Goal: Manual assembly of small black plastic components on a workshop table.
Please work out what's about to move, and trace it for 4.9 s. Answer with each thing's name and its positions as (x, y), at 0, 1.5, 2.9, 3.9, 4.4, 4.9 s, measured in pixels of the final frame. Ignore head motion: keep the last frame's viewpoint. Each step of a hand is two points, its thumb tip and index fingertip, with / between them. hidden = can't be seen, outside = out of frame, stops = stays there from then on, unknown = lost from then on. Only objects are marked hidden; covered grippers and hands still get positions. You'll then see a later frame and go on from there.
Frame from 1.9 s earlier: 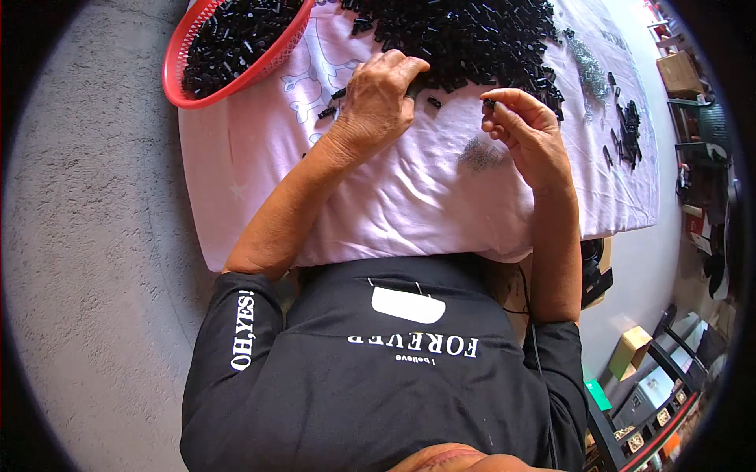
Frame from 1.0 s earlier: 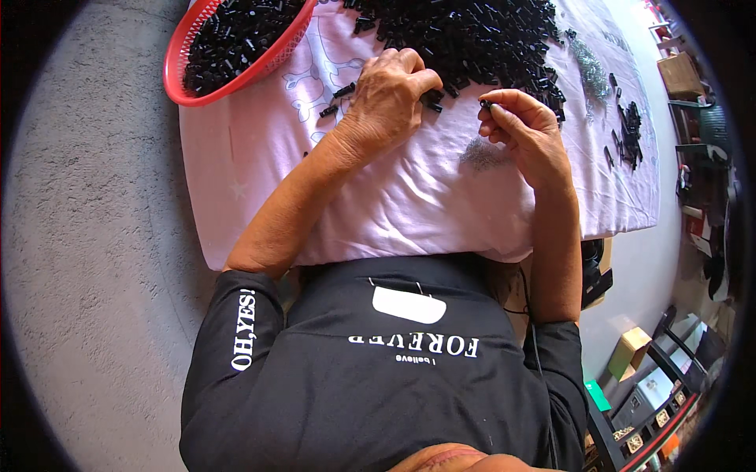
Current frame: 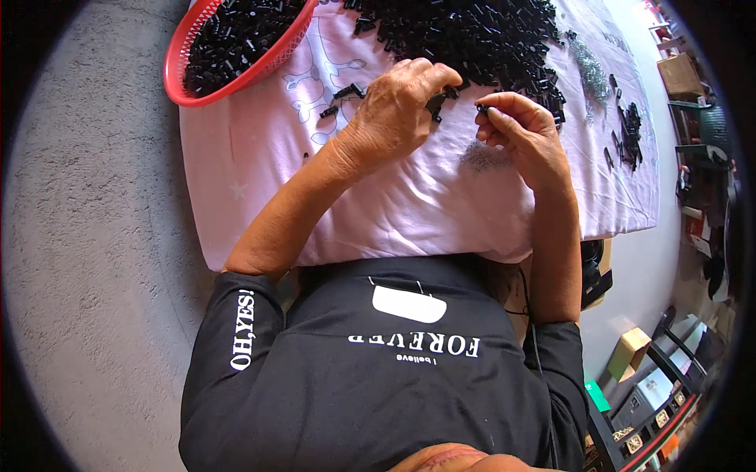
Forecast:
small black plastic clip half: (482, 109) (481, 117) (484, 115) (482, 117) (480, 121) (477, 127)
small black plastic clip half: (450, 92) (475, 119) hidden hidden (478, 123) (475, 130)
left hand: (419, 101)/(450, 87) (445, 125)/(468, 122) (445, 122)/(474, 122) (445, 124)/(473, 122) (440, 123)/(478, 109) (444, 132)/(486, 117)

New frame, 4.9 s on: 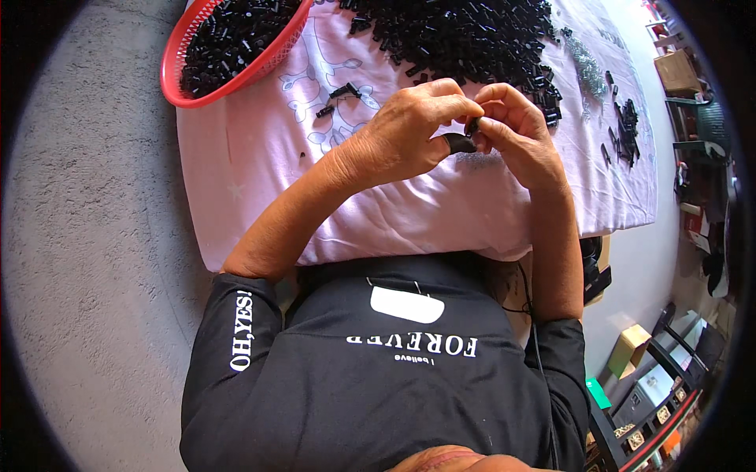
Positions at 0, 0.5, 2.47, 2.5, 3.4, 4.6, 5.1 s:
small black plastic clip half: (472, 125) (476, 128) (356, 89) stops
small black plastic clip half: hidden hidden hidden hidden (502, 91) (472, 115) (470, 119)
left hand: (439, 130)/(481, 114) (448, 133)/(483, 116) (416, 107)/(439, 91) (416, 107)/(439, 92) (437, 150)/(467, 144) (441, 113)/(460, 104) (446, 117)/(463, 109)
right hand: (480, 119)/(475, 103) (483, 121)/(480, 101) (491, 101)/(484, 93) (491, 101)/(484, 93) (504, 98)/(493, 83) (476, 120)/(472, 112) (472, 123)/(466, 115)

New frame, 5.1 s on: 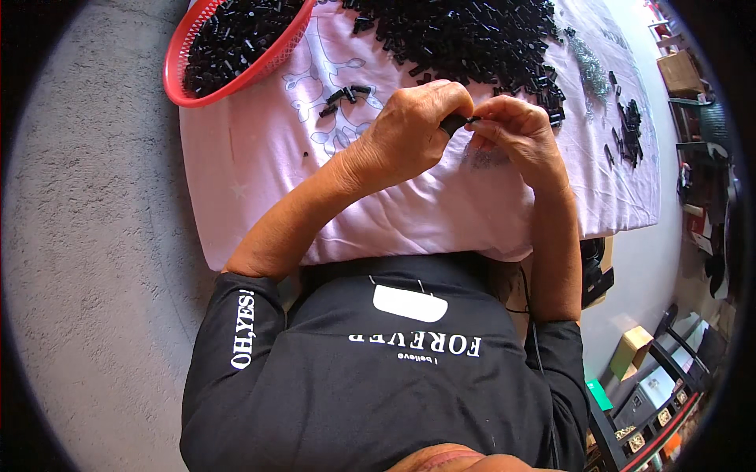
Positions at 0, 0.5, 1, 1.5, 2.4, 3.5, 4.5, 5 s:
small black plastic clip half: (474, 119) (482, 111) (483, 103) (486, 101) (481, 105) (476, 117) (476, 127) (479, 131)
small black plastic clip half: hidden hidden hidden hidden (452, 103) (471, 118) (474, 130) (476, 134)
left hand: (449, 117)/(467, 109) (422, 92)/(440, 84) (413, 111)/(438, 102) (393, 88)/(409, 76) (424, 106)/(440, 94) (443, 125)/(459, 117) (444, 132)/(487, 116) (452, 138)/(485, 121)
right hand: (476, 123)/(469, 115) (490, 112)/(479, 106) (492, 108)/(482, 99) (494, 105)/(484, 97) (490, 108)/(480, 100) (481, 117)/(472, 109) (484, 124)/(476, 101) (484, 123)/(481, 107)

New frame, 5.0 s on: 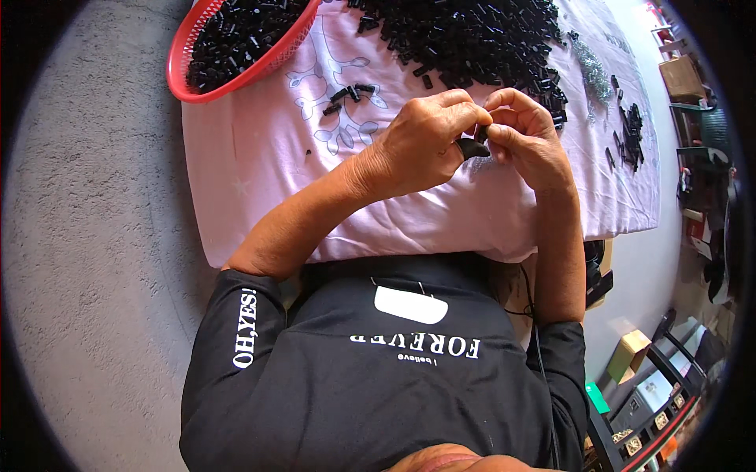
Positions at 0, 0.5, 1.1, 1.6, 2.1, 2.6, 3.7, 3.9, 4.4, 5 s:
small black plastic clip half: (482, 132) (424, 103) (360, 80) stops
small black plastic clip half: (442, 112) (442, 112) (443, 113) (476, 112) (506, 87) (506, 89) (501, 98) (508, 97) (508, 94) (501, 91)
left hand: (455, 138)/(489, 122) (417, 92)/(424, 74) (417, 110)/(438, 100) (441, 111)/(462, 100) (438, 76)/(463, 51) (414, 58)/(435, 28) (442, 90)/(461, 76) (433, 89)/(452, 73) (435, 88)/(454, 77) (431, 91)/(448, 79)
right hand: (488, 124)/(485, 108) (498, 113)/(489, 94) (493, 108)/(486, 99) (482, 119)/(477, 108) (514, 91)/(507, 82) (513, 91)/(505, 84) (509, 92)/(497, 95) (518, 89)/(504, 90) (517, 88)/(504, 90) (508, 93)/(500, 88)

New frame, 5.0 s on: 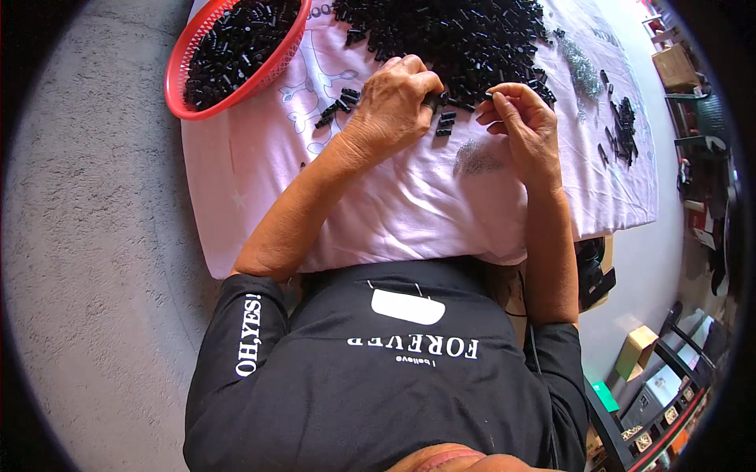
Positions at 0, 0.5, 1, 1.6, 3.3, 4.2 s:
left hand: (420, 99)/(436, 86) (417, 99)/(433, 86) (428, 113)/(440, 102) (440, 103)/(460, 88) (450, 158)/(459, 156) (442, 120)/(477, 107)

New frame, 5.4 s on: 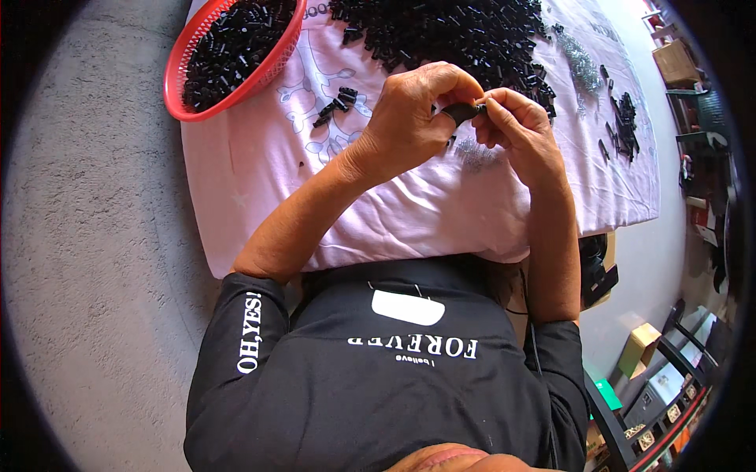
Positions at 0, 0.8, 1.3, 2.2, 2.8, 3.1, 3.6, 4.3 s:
left hand: (448, 110)/(476, 95) (448, 112)/(471, 98) (454, 118)/(477, 105) (456, 103)/(469, 88) (441, 108)/(472, 95) (434, 95)/(453, 89) (414, 112)/(428, 102) (431, 104)/(460, 89)
right hand: (488, 100)/(475, 105) (491, 99)/(477, 110) (488, 101)/(476, 104) (478, 114)/(472, 102) stops

